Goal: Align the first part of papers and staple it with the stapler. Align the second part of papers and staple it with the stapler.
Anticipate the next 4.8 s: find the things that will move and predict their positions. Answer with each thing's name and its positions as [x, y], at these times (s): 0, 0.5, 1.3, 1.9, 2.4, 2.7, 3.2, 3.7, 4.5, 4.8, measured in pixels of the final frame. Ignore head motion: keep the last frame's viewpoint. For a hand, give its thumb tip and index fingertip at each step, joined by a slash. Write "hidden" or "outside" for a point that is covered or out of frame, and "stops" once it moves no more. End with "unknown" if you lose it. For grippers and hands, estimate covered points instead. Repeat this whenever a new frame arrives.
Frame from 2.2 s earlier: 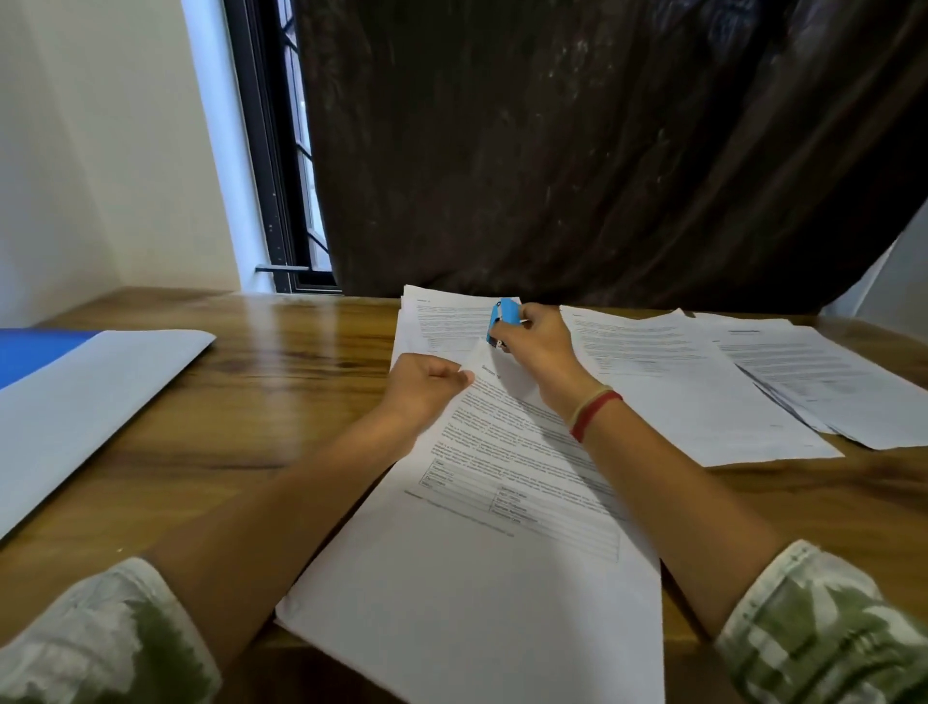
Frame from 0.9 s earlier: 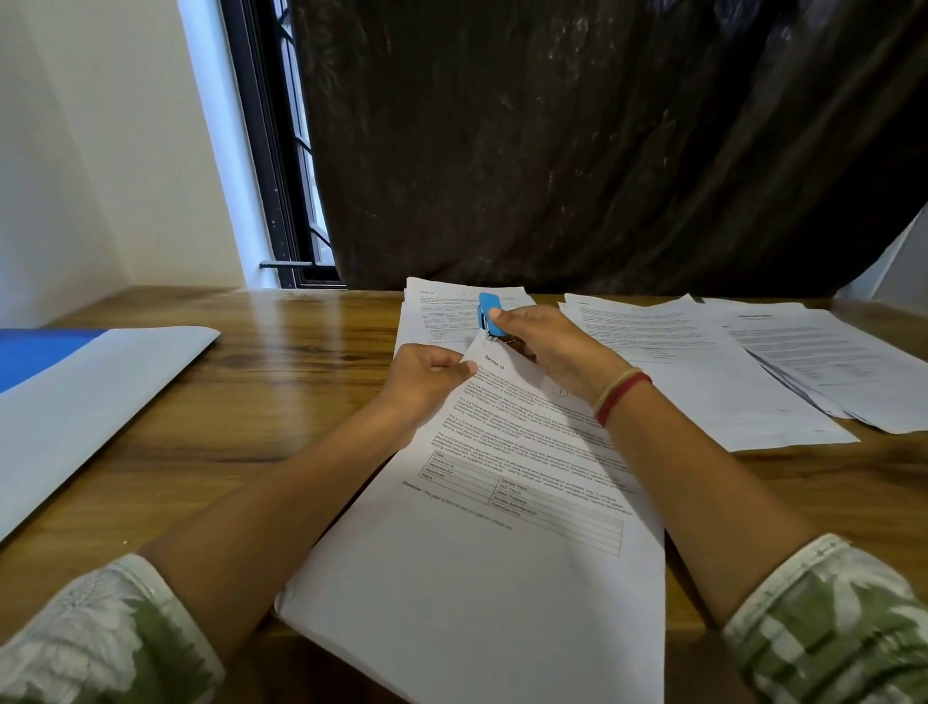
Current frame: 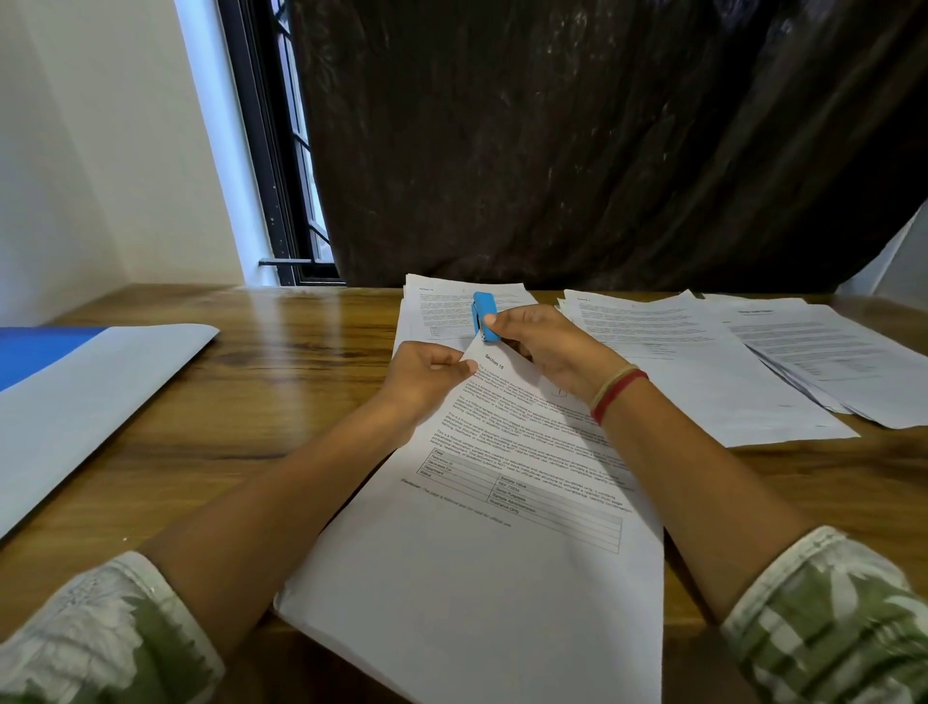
small blue stapler: [484, 315] [460, 321] [496, 310] [533, 294] [583, 347] [596, 354] stops
stack of printed papers: [502, 498] [504, 510] [505, 512] [505, 508] [489, 484] [466, 443] [416, 370] [345, 380] [257, 410] [227, 408]
left hand: [478, 364]/[482, 366] [477, 327]/[476, 344] [470, 361]/[472, 365] [454, 356]/[467, 348] [444, 359]/[451, 356] [393, 328]/[401, 333] [291, 309]/[305, 310] [253, 345]/[241, 337] [207, 341]/[195, 315] [362, 318]/[361, 302]
right hand: [475, 317]/[479, 333] [454, 334]/[453, 347] [490, 303]/[491, 316] [523, 287]/[533, 295] [574, 352]/[601, 348] [597, 251]/[593, 272] [485, 367]/[475, 341] [408, 368]/[422, 323] [346, 411]/[341, 388] [450, 361]/[466, 335]

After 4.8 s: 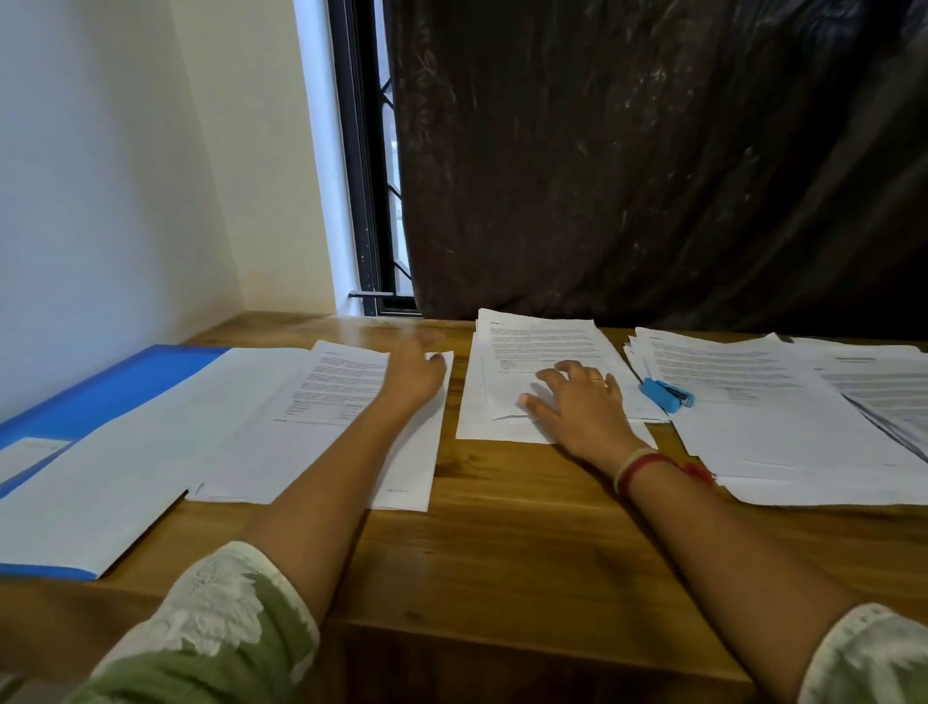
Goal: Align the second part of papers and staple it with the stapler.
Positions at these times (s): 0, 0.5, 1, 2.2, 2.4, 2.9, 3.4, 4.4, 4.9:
stack of printed papers: [544, 366] [555, 368] [537, 366] [568, 347] [547, 373] [571, 232] [568, 272] [544, 395] [561, 416]
left hand: [441, 349]/[441, 334] [494, 338]/[480, 349] [487, 373]/[470, 365] [498, 381]/[502, 365] [480, 375]/[480, 370] [475, 278]/[472, 252] [482, 306]/[487, 283] [463, 368]/[475, 373] [484, 384]/[487, 373]
right hand: [521, 393]/[536, 369] [513, 407]/[532, 390] [575, 363]/[591, 351] [625, 345]/[624, 350] [606, 363]/[603, 352] [654, 274]/[654, 254] [625, 305]/[643, 278] [610, 393]/[618, 397] [621, 377]/[623, 361]

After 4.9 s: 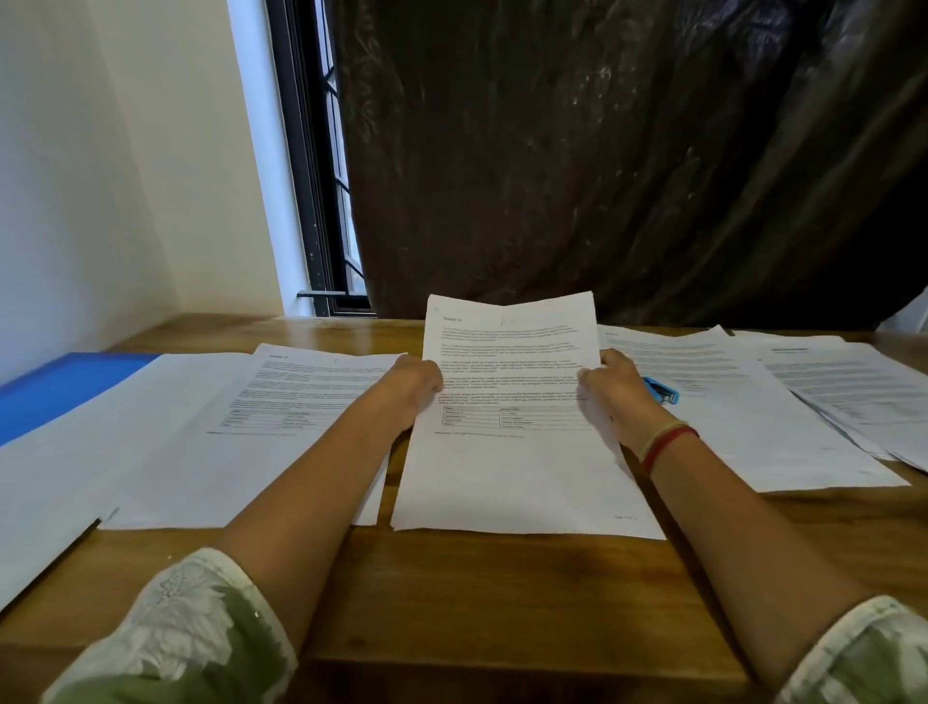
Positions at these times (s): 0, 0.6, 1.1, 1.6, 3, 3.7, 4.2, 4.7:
left hand: [438, 385]/[442, 373] [438, 373]/[426, 354] [438, 374]/[428, 347] [434, 349]/[439, 339] [440, 348]/[438, 339] [444, 350]/[452, 349] [435, 351]/[441, 360] [430, 338]/[426, 344]
right hand: [575, 374]/[576, 357] [579, 370]/[585, 367] [588, 359]/[585, 352] [579, 359]/[593, 360] [598, 337]/[583, 344] [609, 334]/[588, 340] [612, 338]/[615, 330] [589, 332]/[602, 334]

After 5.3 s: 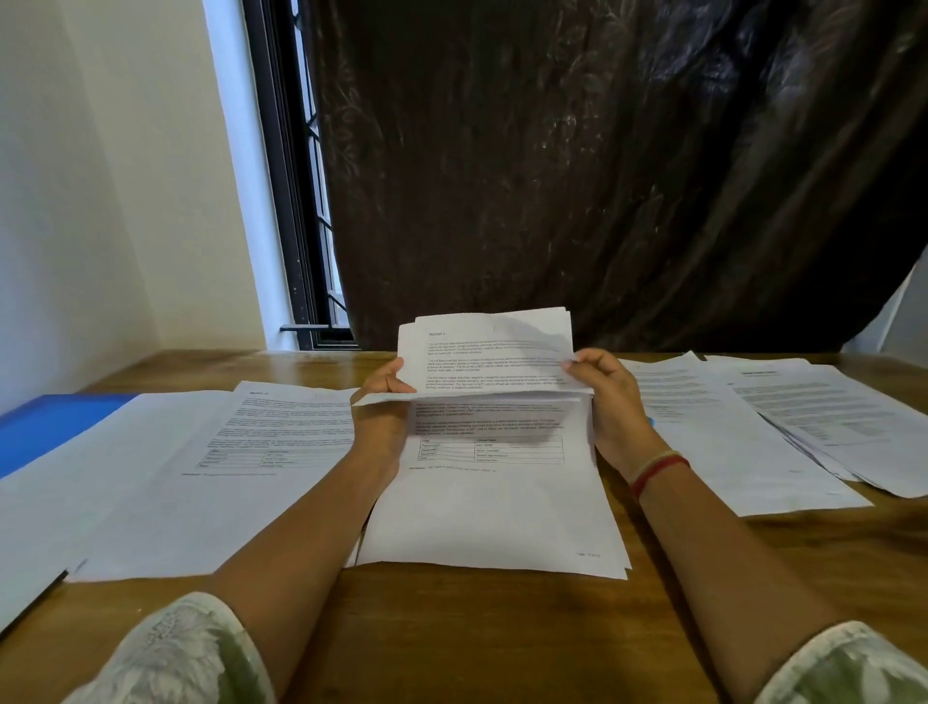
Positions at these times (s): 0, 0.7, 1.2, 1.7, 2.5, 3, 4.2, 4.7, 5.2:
single printed sheet: hidden hidden hidden hidden [589, 343] [639, 289] [601, 259] [546, 304] [507, 297]
left hand: [413, 372]/[424, 371] [416, 392]/[416, 396] [418, 390]/[426, 384] [415, 396]/[417, 380] [409, 387]/[411, 389] [419, 396]/[420, 402] [414, 390]/[420, 395] [411, 387]/[419, 393] [420, 389]/[419, 386]
right hand: [564, 356]/[565, 361] [573, 348]/[562, 361] [584, 363]/[582, 366] [577, 359]/[580, 360] [577, 403]/[579, 393] [678, 225]/[690, 219] [688, 258]/[689, 251] [600, 304]/[600, 304] [578, 353]/[572, 357]

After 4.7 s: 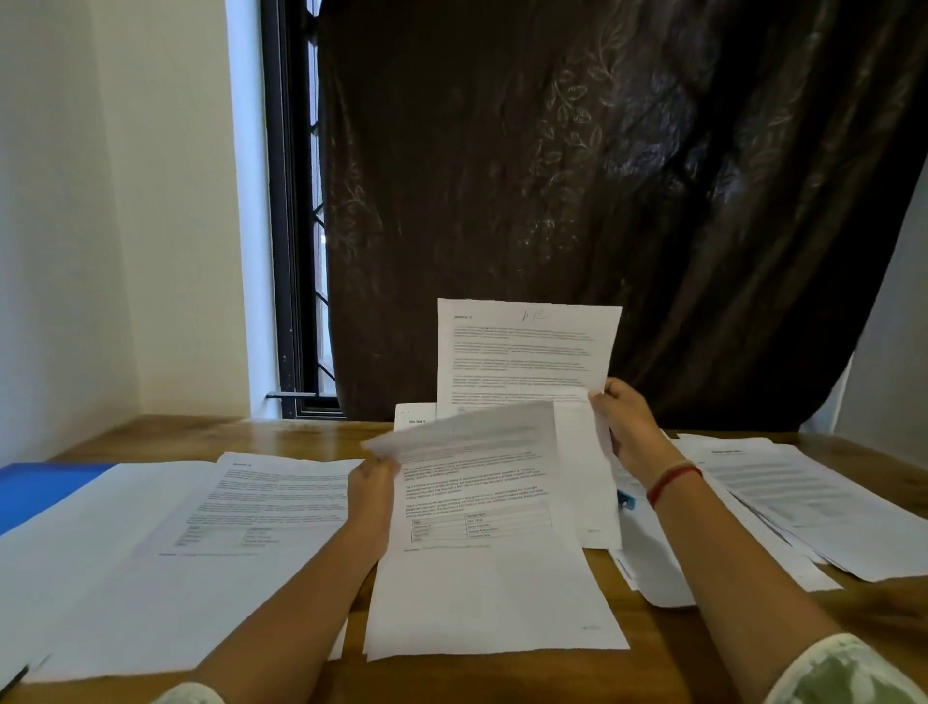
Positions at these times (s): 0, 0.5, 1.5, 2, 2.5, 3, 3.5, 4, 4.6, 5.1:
single printed sheet: [531, 385] [494, 377] hidden hidden hidden hidden hidden hidden hidden hidden
single printed sheet: hidden hidden hidden hidden hidden [490, 397] [532, 379] [568, 375] [569, 256] [593, 351]
left hand: [400, 462]/[408, 468] [409, 464]/[408, 461] [410, 481]/[402, 456] [404, 464]/[401, 463] [398, 477]/[401, 462] [405, 468]/[409, 464] [404, 479]/[406, 460] [414, 472]/[413, 468] [404, 475]/[407, 473] [405, 465]/[407, 473]
right hand: [580, 386]/[580, 386] [561, 432]/[555, 435] [549, 444]/[543, 442] [565, 421]/[544, 440] [541, 450]/[545, 447] [546, 440]/[544, 443] [577, 429]/[577, 437] [641, 364]/[637, 360] [656, 244]/[651, 240] [660, 364]/[661, 362]

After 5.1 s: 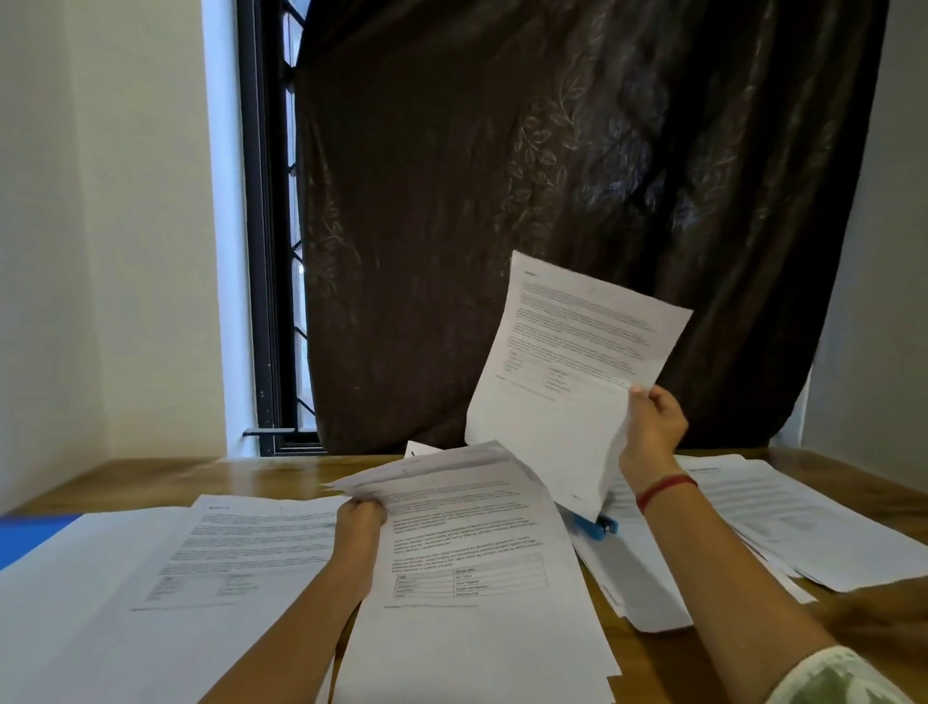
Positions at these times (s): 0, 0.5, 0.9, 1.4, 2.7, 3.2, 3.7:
stack of printed papers: [467, 570] [466, 574] [467, 568] [465, 562] [448, 456] [449, 430] [461, 433]
single printed sheet: [568, 377] [538, 449] hidden hidden hidden hidden hidden
left hand: [388, 500]/[391, 508] [381, 508]/[382, 501] [380, 508]/[386, 496] [391, 495]/[388, 488] [379, 443]/[377, 426] [385, 418]/[357, 376] [373, 437]/[386, 424]
right hand: [632, 388]/[633, 386] [559, 472]/[558, 470] [547, 523]/[536, 508] [532, 472]/[531, 486] [513, 451]/[509, 441] [484, 447]/[513, 402] [521, 441]/[532, 422]

